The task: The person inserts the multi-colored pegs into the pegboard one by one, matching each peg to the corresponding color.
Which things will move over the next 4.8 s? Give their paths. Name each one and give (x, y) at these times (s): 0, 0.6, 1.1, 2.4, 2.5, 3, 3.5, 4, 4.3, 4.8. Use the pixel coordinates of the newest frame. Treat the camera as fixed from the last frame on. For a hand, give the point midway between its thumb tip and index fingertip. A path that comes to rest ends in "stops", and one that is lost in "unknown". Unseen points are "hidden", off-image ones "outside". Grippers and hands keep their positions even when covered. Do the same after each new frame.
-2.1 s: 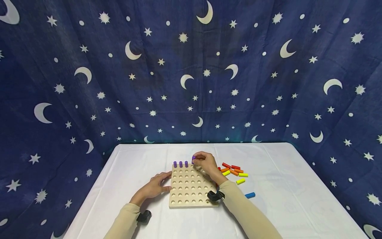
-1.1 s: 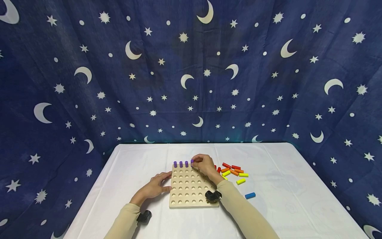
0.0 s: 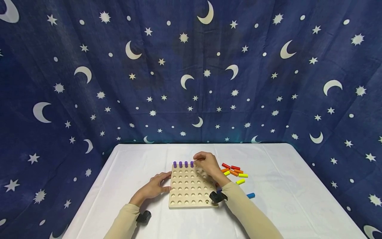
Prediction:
right hand: (195, 161) (206, 158) (219, 156) (243, 168) (243, 168) (241, 169) (240, 171) (241, 168) (241, 164) (235, 160)

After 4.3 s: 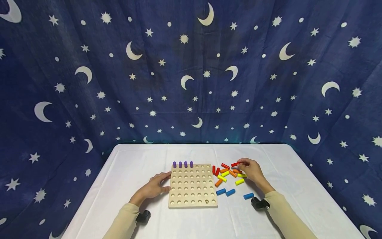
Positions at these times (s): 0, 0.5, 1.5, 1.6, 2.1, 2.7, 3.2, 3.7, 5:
red peg: (235, 164) (231, 161) (214, 160) (210, 161) (198, 163) (189, 165) (181, 166) (176, 167) (174, 169)
right hand: (240, 164) (235, 161) (217, 159) (213, 160) (201, 163) (190, 165) (182, 167) (176, 167) (178, 167)

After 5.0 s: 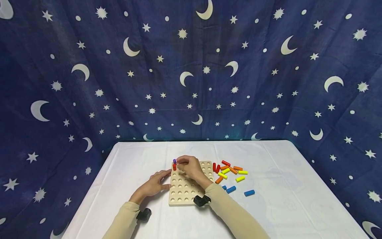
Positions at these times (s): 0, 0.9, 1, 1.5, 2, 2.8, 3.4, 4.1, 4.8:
right hand: (177, 165) (196, 160) (199, 159) (213, 160) (222, 161) (231, 163) (230, 165) (231, 165) (230, 159)

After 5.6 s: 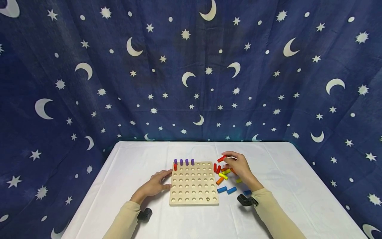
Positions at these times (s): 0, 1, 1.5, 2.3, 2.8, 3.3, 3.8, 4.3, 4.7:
red peg: (222, 159) (208, 158) (199, 161) (187, 163) (183, 165) stops
right hand: (225, 157) (210, 156) (200, 159) (187, 164) (183, 166) (182, 166) (182, 166) (182, 166) (184, 162)

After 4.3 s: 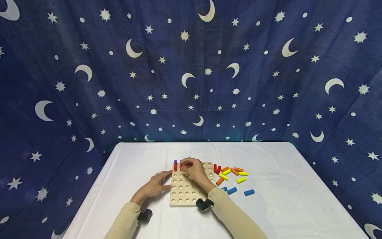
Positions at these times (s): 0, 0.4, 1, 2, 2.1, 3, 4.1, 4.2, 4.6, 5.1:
red peg: (219, 170) (219, 170) (219, 170) (219, 170) (219, 170) (219, 169) (219, 167) (218, 166) (216, 164) (208, 163)
right hand: (182, 167) (184, 163) (197, 160) (218, 160) (220, 161) (221, 168) (221, 167) (221, 166) (217, 165) (208, 164)

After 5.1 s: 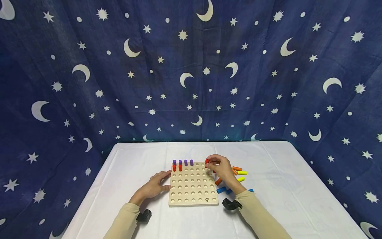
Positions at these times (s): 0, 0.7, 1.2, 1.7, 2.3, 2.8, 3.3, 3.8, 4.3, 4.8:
red peg: (207, 163) (194, 165) (188, 165) stops
right hand: (207, 163) (194, 166) (189, 166) (188, 167) (187, 167) (187, 168) (189, 165) (196, 162) (208, 161) (216, 161)

